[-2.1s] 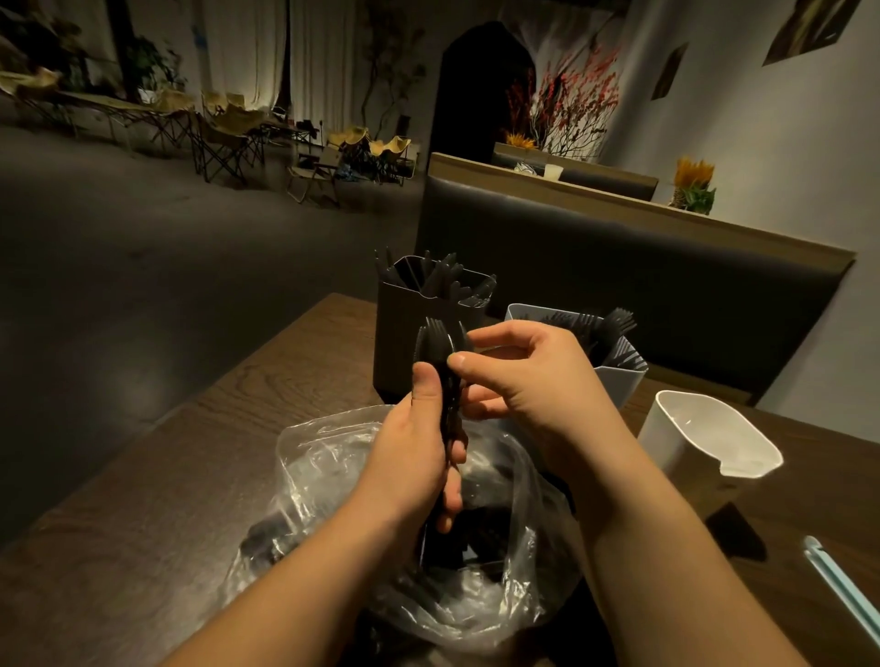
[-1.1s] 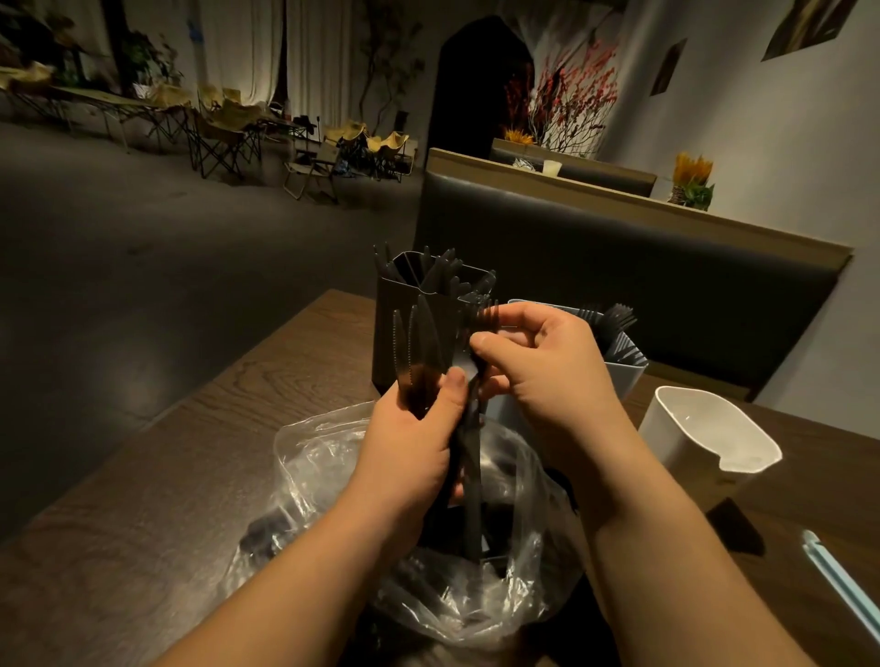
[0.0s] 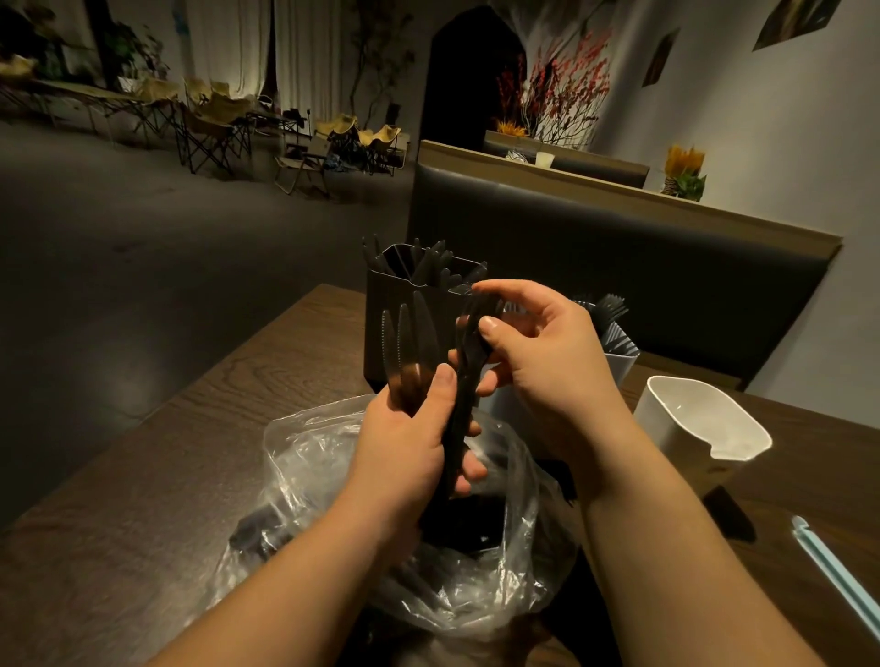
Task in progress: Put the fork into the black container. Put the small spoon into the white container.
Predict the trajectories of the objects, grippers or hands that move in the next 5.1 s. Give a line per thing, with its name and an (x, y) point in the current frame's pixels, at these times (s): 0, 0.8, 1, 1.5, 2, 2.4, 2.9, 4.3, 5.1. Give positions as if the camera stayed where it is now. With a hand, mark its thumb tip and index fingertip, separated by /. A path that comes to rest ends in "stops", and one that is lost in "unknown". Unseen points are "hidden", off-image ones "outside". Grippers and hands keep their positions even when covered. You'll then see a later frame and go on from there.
clear plastic bag: (406, 523) (406, 523) (406, 523) (406, 523) (406, 523) (406, 523) (406, 523) (406, 523) (389, 500)
bunch of black plastic forks: (465, 392) (686, 264) (719, 267) (628, 301) (603, 318) stops
small bunch of black plastic knives: (415, 392) (448, 417) (457, 432) (457, 436) (453, 426) (452, 415) (429, 379) (435, 258) hidden
left hand: (453, 361)/(494, 377) (468, 389)/(491, 411) (474, 384)/(495, 416) (436, 357)/(506, 397) (455, 369)/(493, 386) (464, 366)/(496, 392) (446, 368)/(468, 360) (407, 349)/(422, 354) (422, 547)/(409, 532)
right hand: (482, 322)/(468, 284) (761, 230)/(800, 188) (808, 229)/(875, 187) (656, 274)/(681, 228) (596, 284)/(593, 261) (455, 332)/(464, 307) (450, 316)/(435, 346) (433, 222)/(434, 186) (447, 534)/(438, 512)

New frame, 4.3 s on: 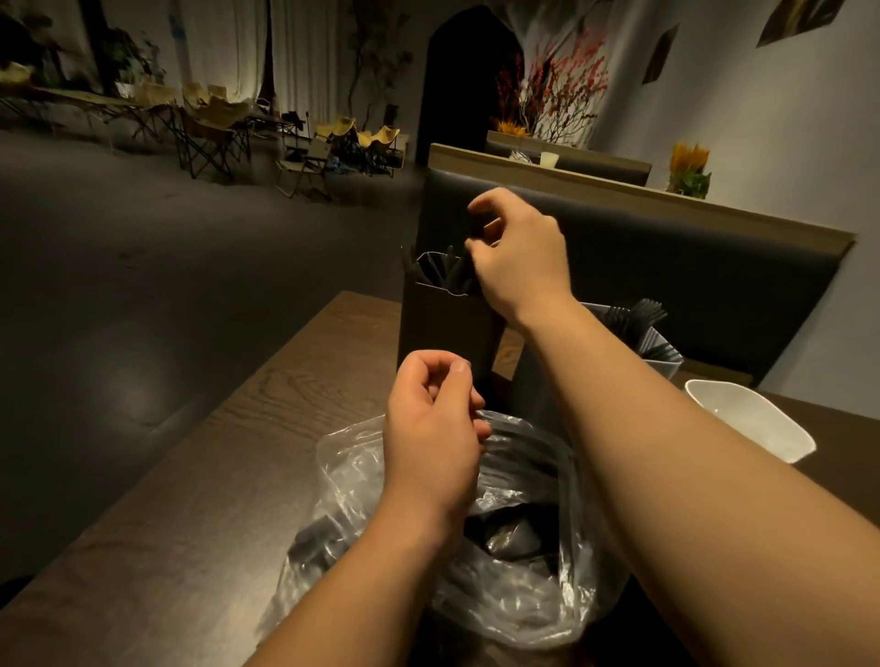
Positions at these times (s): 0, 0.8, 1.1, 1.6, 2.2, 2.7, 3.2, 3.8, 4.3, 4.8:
clear plastic bag: (454, 534) (438, 507) (441, 524) (444, 501) (437, 510) (438, 494) (471, 513) (448, 514) (450, 546) (450, 546)
large bundle of black plastic cutlery: hidden hidden (478, 517) (461, 522) (420, 525) (435, 515) (473, 465) (509, 440) (619, 427) (635, 443)
small clear plastic spoon: hidden hidden hidden hidden hidden hidden hidden hidden (615, 402) (632, 444)
left hand: (460, 362)/(475, 366) (482, 559)/(467, 545) (448, 592)/(421, 507) (447, 574)/(472, 488) (418, 584)/(435, 524) (473, 533)/(470, 456) (449, 420)/(421, 457) (398, 391)/(421, 436) (517, 469)/(541, 407) (620, 548)/(589, 410)
right hand: (474, 232)/(474, 197) (502, 545)/(490, 523) (514, 601)/(486, 442) (473, 573)/(436, 472) (456, 565)/(413, 483) (464, 558)/(444, 531) (499, 524)/(449, 462) (497, 520)/(486, 474) (571, 420)/(568, 405) (584, 434)/(581, 431)

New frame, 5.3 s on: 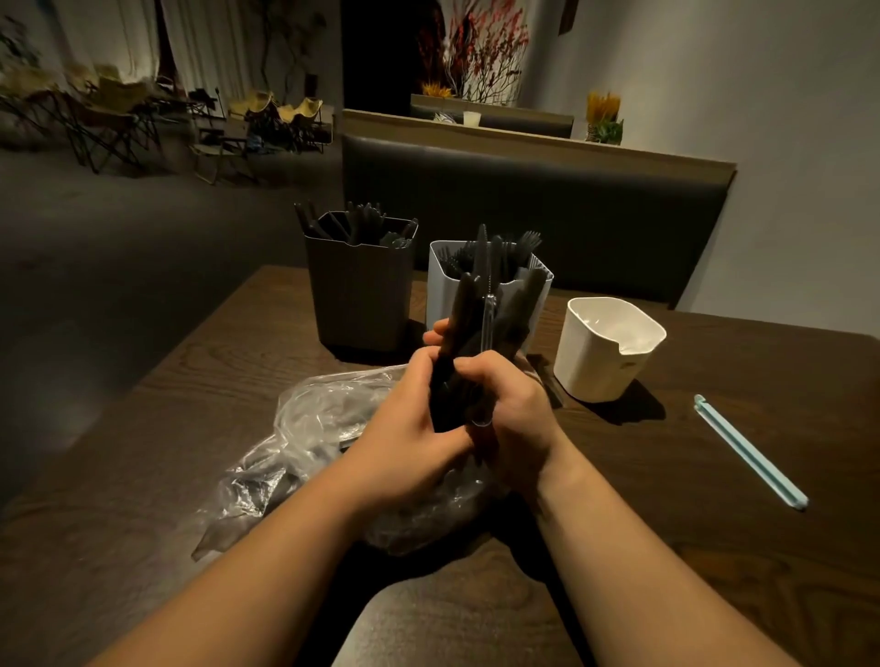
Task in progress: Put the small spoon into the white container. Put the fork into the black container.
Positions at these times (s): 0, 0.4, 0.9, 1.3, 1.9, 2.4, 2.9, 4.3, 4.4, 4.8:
large bundle of black plastic cutlery: (474, 355) (443, 369) (430, 380) (425, 373) (437, 375) (439, 362) (438, 365) (443, 355) (436, 346) (375, 333)
small clear plastic spoon: (487, 351) (479, 326) (455, 309) (451, 305) (556, 254) (623, 307) hidden hidden hidden hidden
small clear plastic spoon: hidden hidden (524, 336) (520, 257) (606, 207) (673, 253) (645, 250) (616, 319) (600, 327) hidden
small clear plastic spoon: hidden hidden hidden (445, 458) (451, 462) (468, 443) (466, 441) (470, 433) (469, 420) (454, 380)
left hand: (486, 422)/(474, 355) (471, 414)/(474, 360) (461, 410)/(464, 374) (458, 415)/(453, 390) (466, 418)/(462, 391) (479, 404)/(471, 373) (483, 406)/(467, 373) (479, 383)/(467, 357) (478, 369)/(466, 347) (421, 319)/(413, 317)
right hand: (459, 362)/(431, 333) (437, 363)/(410, 365) (465, 327)/(445, 314) (452, 270)/(450, 294) (565, 208)/(544, 224) (632, 304)/(626, 297) (628, 308)/(621, 283) (606, 311)/(617, 302) (597, 322)/(613, 316) (455, 357)/(464, 340)

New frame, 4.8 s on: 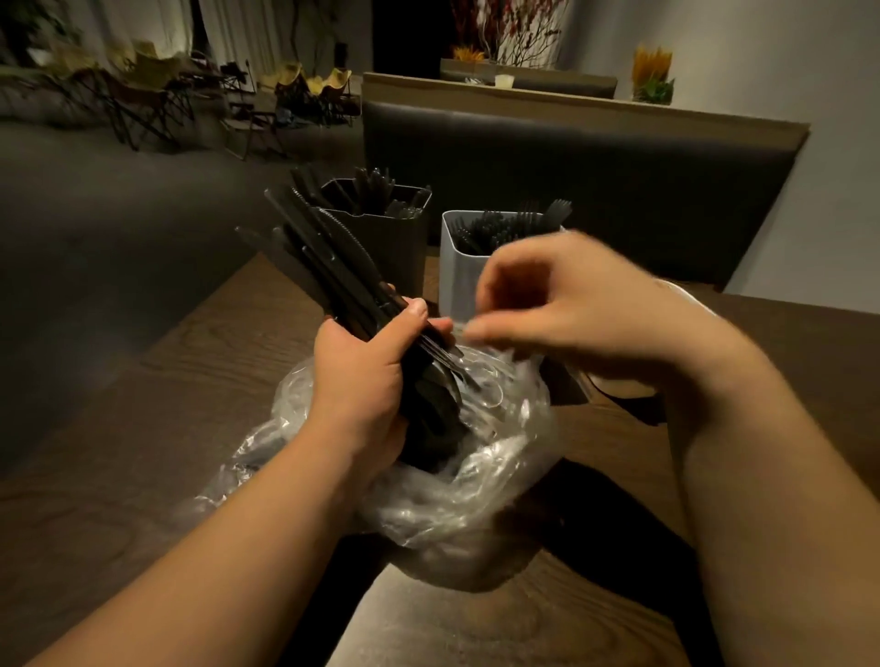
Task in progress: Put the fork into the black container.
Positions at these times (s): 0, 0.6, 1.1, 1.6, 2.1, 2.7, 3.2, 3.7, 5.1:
large bundle of black plastic cutlery: (371, 316) (387, 318) (451, 346) (430, 342) (436, 347) (465, 360) (446, 355) (375, 331) (349, 320)
small clear plastic spoon: (461, 371) (560, 226) (628, 308) hidden hidden hidden hidden hidden hidden
pair of black plastic knives: hidden hidden hidden (475, 303) (481, 301) (516, 327) (616, 187) (516, 200) (368, 143)
single black plastic knife: hidden hidden hidden (384, 294) (397, 293) (432, 324) (413, 310) (312, 289) (277, 289)
left hand: (424, 300)/(415, 298) (435, 320)/(423, 309) (499, 384)/(482, 347) (485, 367)/(472, 327) (478, 362)/(476, 339) (506, 401)/(499, 383) (490, 377)/(484, 364) (410, 307)/(418, 312) (366, 289)/(372, 292)
right hand: (455, 348)/(470, 327) (605, 198)/(590, 186) (632, 303)/(649, 305) (436, 292)/(446, 286) (459, 285)/(459, 255) (501, 282)/(496, 270) (721, 123)/(711, 100) (616, 132)/(615, 98) (370, 93)/(374, 58)

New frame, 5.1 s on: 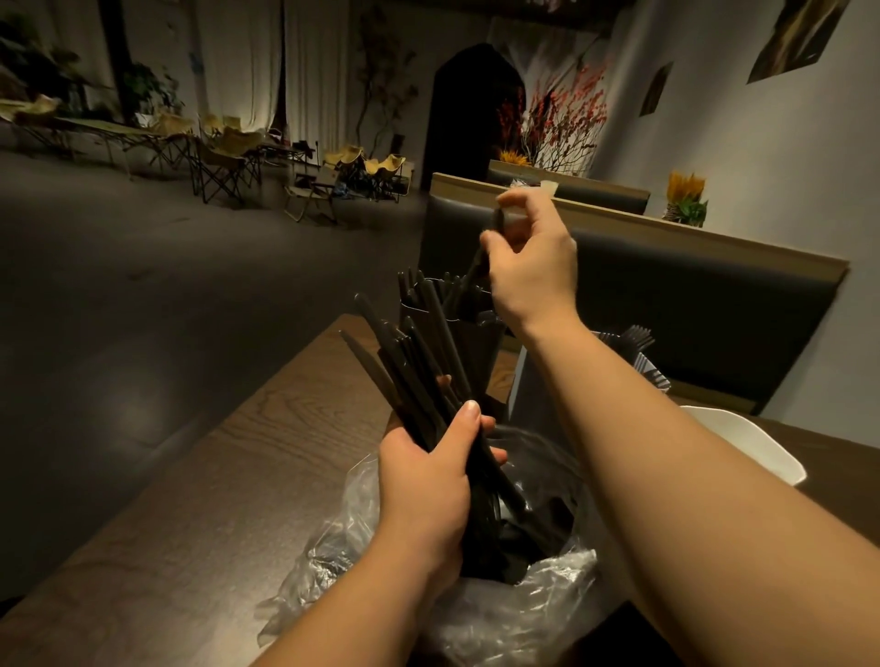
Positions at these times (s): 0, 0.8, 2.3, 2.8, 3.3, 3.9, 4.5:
large bundle of black plastic cutlery: (447, 426) (487, 443) (473, 440) (473, 434) (449, 431) (434, 420) (447, 432)
few black plastic knives: hidden (527, 378) (509, 419) (519, 406) (511, 396) (571, 214) (499, 260)
single black plastic knife: (385, 388) (435, 403) (425, 405) (433, 405) (404, 399) (391, 396) (409, 392)
left hand: (471, 400)/(469, 400) (519, 432)/(522, 417) (523, 447)/(507, 406) (526, 441)/(500, 404) (500, 418)/(480, 394) (487, 409)/(466, 398) (489, 408)/(482, 395)
right hand: (489, 226)/(497, 200) (513, 374)/(518, 393) (505, 408)/(489, 367) (518, 373)/(507, 380) (508, 347)/(493, 347) (589, 179)/(574, 164) (492, 262)/(507, 200)

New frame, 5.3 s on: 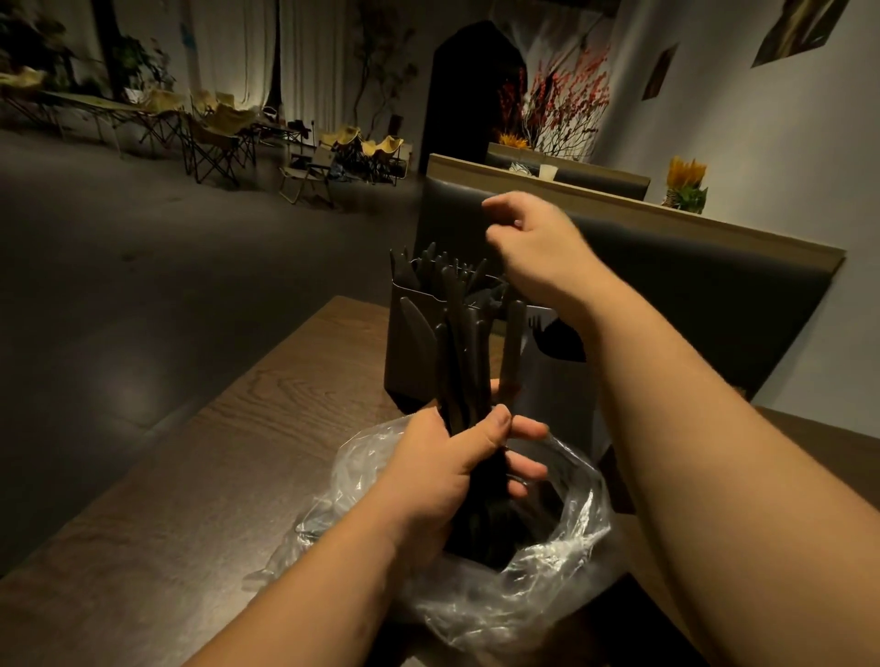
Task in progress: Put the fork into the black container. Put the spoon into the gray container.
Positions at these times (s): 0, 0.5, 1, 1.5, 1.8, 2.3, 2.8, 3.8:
large bundle of black plastic cutlery: (470, 419) (483, 420) (460, 427) (481, 433) (502, 435) (501, 432) (488, 429) (556, 463)
single black plastic knife: (436, 374) (489, 269) (486, 254) hidden hidden hidden hidden hidden
left hand: (511, 407)/(522, 399) (525, 432)/(520, 420) (488, 387)/(502, 399) (509, 406)/(521, 392) (524, 425)/(540, 407) (507, 412)/(532, 410) (532, 436)/(530, 427) (516, 389)/(555, 408)
right hand: (484, 228)/(478, 202) (503, 169)/(500, 169) (497, 213)/(503, 189) (503, 250)/(485, 272) (498, 371)/(488, 341) (504, 353)/(490, 333) (503, 339)/(473, 333) (597, 460)/(607, 453)

